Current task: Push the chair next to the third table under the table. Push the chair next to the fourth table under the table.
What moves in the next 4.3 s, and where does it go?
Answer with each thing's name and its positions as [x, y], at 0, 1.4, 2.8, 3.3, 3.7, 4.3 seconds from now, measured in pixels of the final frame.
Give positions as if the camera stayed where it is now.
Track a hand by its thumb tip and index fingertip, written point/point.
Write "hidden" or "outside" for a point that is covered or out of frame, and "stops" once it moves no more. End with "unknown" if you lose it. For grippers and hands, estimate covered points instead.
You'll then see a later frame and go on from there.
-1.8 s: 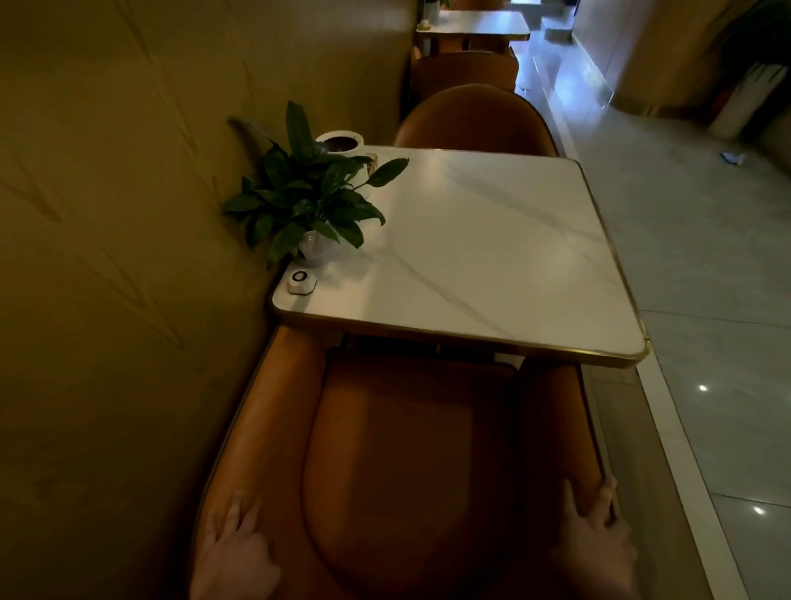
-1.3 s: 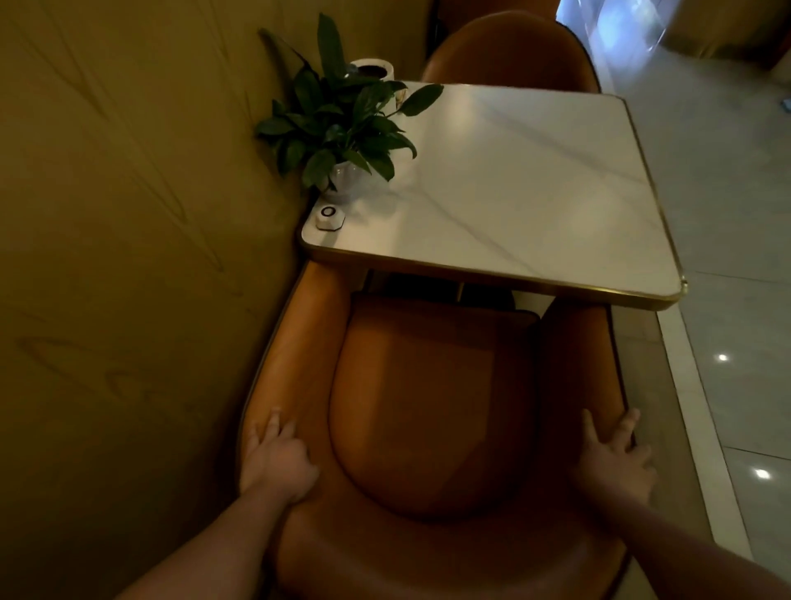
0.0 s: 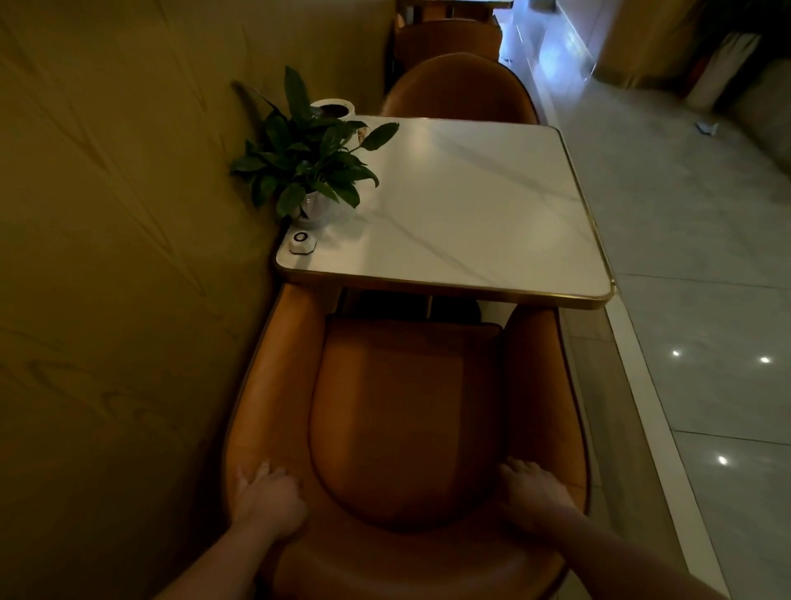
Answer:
orange leather armchair: [405, 433] [425, 405] stops
left hand: [302, 497]/[297, 482] [435, 316]/[409, 269] [612, 105]/[585, 81] [603, 63]/[582, 44] [590, 49]/[570, 35] [527, 29]/[508, 20]
right hand: [493, 497]/[494, 462] [552, 320]/[564, 281] [685, 70]/[682, 48] [657, 42]/[650, 27] [631, 21]/[620, 10] [545, 5]/[532, 0]

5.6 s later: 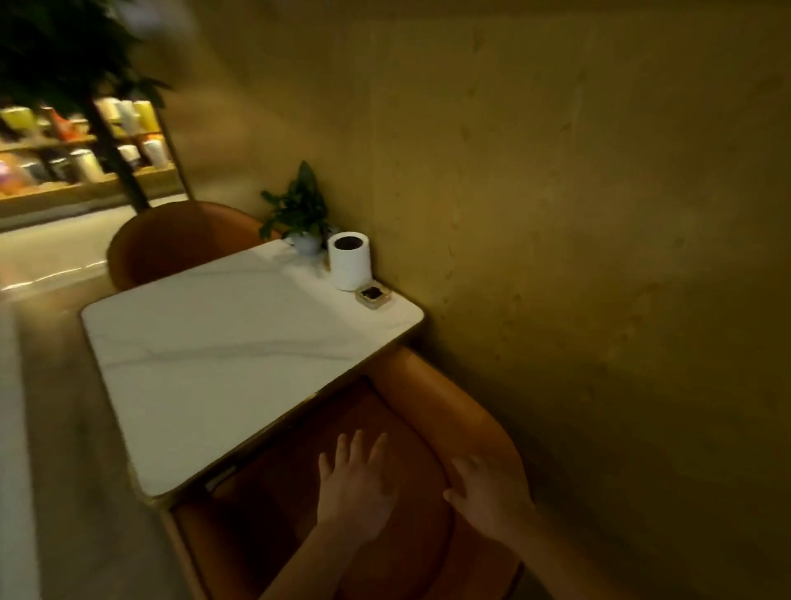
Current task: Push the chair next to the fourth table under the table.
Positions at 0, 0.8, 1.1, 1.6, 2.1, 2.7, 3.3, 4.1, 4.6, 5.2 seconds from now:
orange leather armchair: [365, 495] [385, 506] [391, 507] [395, 511] [411, 514] [428, 513] [426, 507] [428, 503] [427, 497] [429, 496]
left hand: [396, 477]/[382, 424] [438, 589]/[411, 581] [435, 582]/outside [451, 580]/outside [473, 590]/outside [487, 588]/outside [482, 569]/outside [474, 559]/[469, 588] [476, 543]/[466, 568] [487, 542]/[469, 553]
right hand: [443, 485]/[450, 454] [469, 537]/[460, 519] [470, 531]/[497, 537] [476, 529]/[506, 538] [498, 538]/[513, 548] [502, 527]/[532, 536] [496, 506]/[530, 516] [496, 502]/[527, 510] [492, 493]/[524, 503] [496, 494]/[508, 514]

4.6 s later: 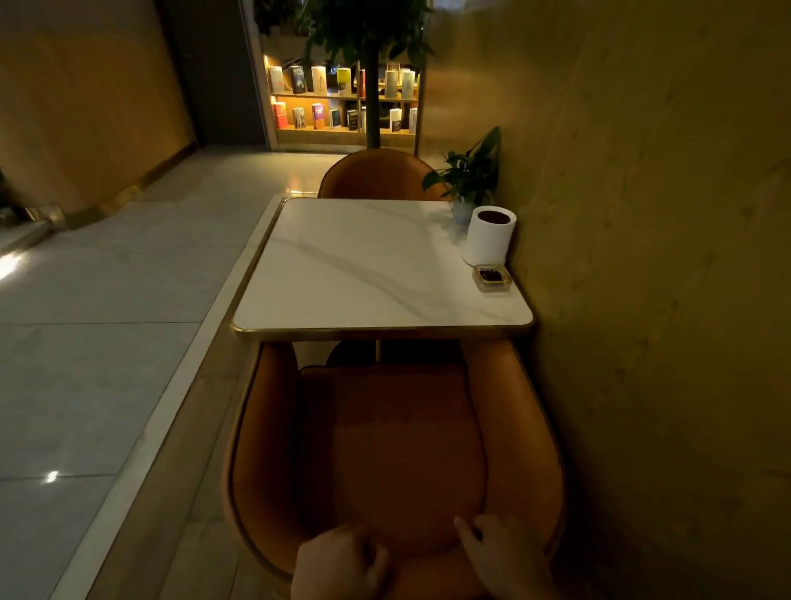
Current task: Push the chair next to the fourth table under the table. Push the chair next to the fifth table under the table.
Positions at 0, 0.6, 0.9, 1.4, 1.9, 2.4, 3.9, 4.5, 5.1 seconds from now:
orange leather armchair: [393, 464] [392, 461] [396, 463] [412, 463] [417, 463] [416, 461] [317, 410] [317, 410] hidden
left hand: [392, 529]/[373, 545] [398, 534]/[386, 535] [395, 539]/[371, 556] [403, 533]/[382, 550] [415, 523]/[403, 533] [408, 519]/[397, 516] outside/[531, 555] unknown
right hand: [453, 509]/[481, 549] [459, 517]/[464, 550] [465, 515]/[487, 555] [471, 518]/[499, 560] [481, 497]/[504, 534] [478, 503]/[490, 525] outside unknown

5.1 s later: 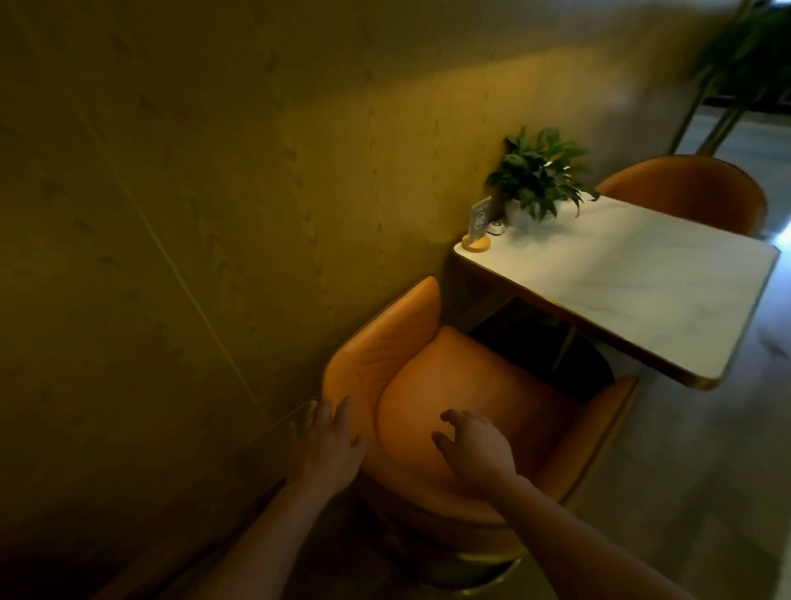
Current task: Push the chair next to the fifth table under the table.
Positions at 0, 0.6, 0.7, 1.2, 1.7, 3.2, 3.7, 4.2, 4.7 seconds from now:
orange leather armchair: [470, 414] [470, 414] [470, 414] [440, 415] [433, 415] [435, 391] stops
left hand: [365, 430]/[345, 391] [368, 399]/[368, 370] [369, 403]/[371, 377] [373, 413]/[375, 401] [370, 426]/[366, 428] [380, 391]/[374, 396] [382, 384]/[374, 389] [379, 386]/[370, 393] [382, 386]/[378, 391]
right hand: [432, 428]/[441, 408] [451, 446]/[458, 447] [441, 453]/[452, 456] [433, 459]/[440, 477] [412, 460]/[422, 486] [424, 427]/[430, 448] [425, 423]/[429, 448] [426, 421]/[426, 438] [429, 428]/[433, 449]

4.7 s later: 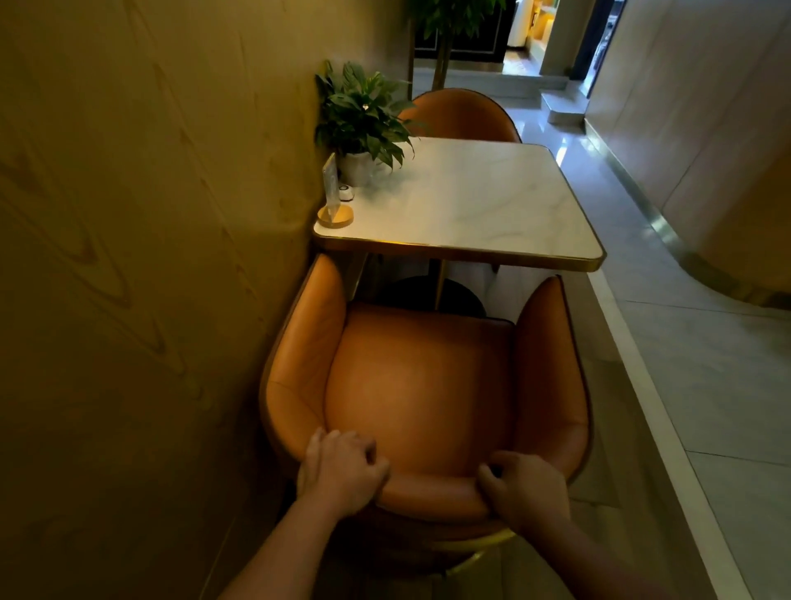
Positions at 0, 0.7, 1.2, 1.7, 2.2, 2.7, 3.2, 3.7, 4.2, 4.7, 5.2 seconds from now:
orange leather armchair: [423, 400] [422, 393] [421, 388] [422, 386] [421, 387] [421, 384] [417, 384] [441, 239] stops
left hand: [387, 453]/[372, 460] [383, 440]/[375, 433] [387, 432]/[378, 416] [394, 427]/[385, 416] [396, 423]/[387, 411] [396, 421]/[387, 409] [393, 423]/[384, 403] [420, 383]/[402, 340] [527, 303]/[498, 259] [600, 208]/[568, 176] [600, 146]/[574, 126]
right hand: [479, 460]/[497, 481] [476, 445]/[481, 459] [483, 435]/[483, 427] [487, 424]/[487, 411] [491, 423]/[491, 418] [485, 424]/[489, 428] [479, 427]/[487, 420] [511, 377]/[520, 365] [657, 280]/[652, 267] [684, 197]/[672, 184] [659, 123]/[650, 116]

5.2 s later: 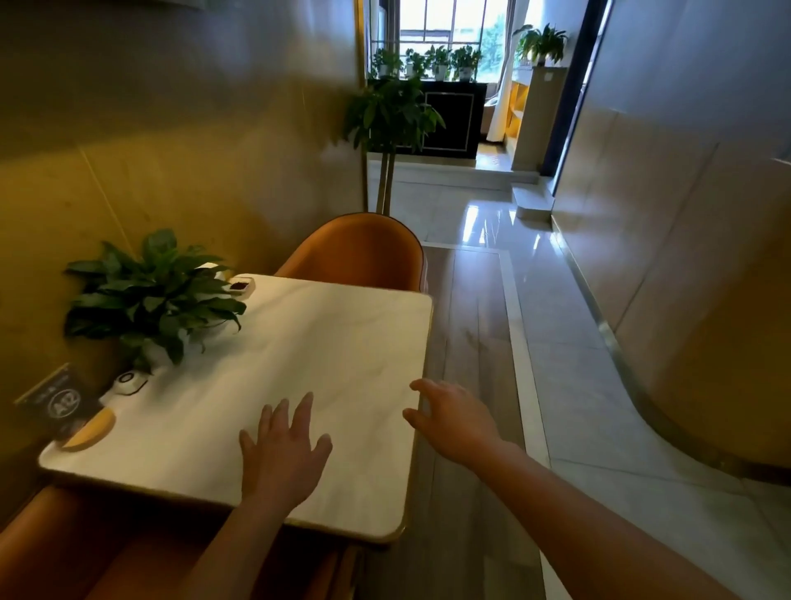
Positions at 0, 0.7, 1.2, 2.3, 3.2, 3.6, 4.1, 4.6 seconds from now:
left hand: [326, 428]/[304, 388] [421, 300]/[398, 287] [415, 250]/[396, 244] [394, 217]/[381, 221] [390, 214]/[390, 221] [383, 226]/[385, 237] [381, 226]/[383, 237] [381, 221]/[383, 231]
right hand: [402, 406]/[410, 378] [467, 273]/[460, 265] [441, 221]/[434, 219] [385, 200]/[375, 201] [367, 211]/[363, 218] [362, 222]/[359, 228] stops

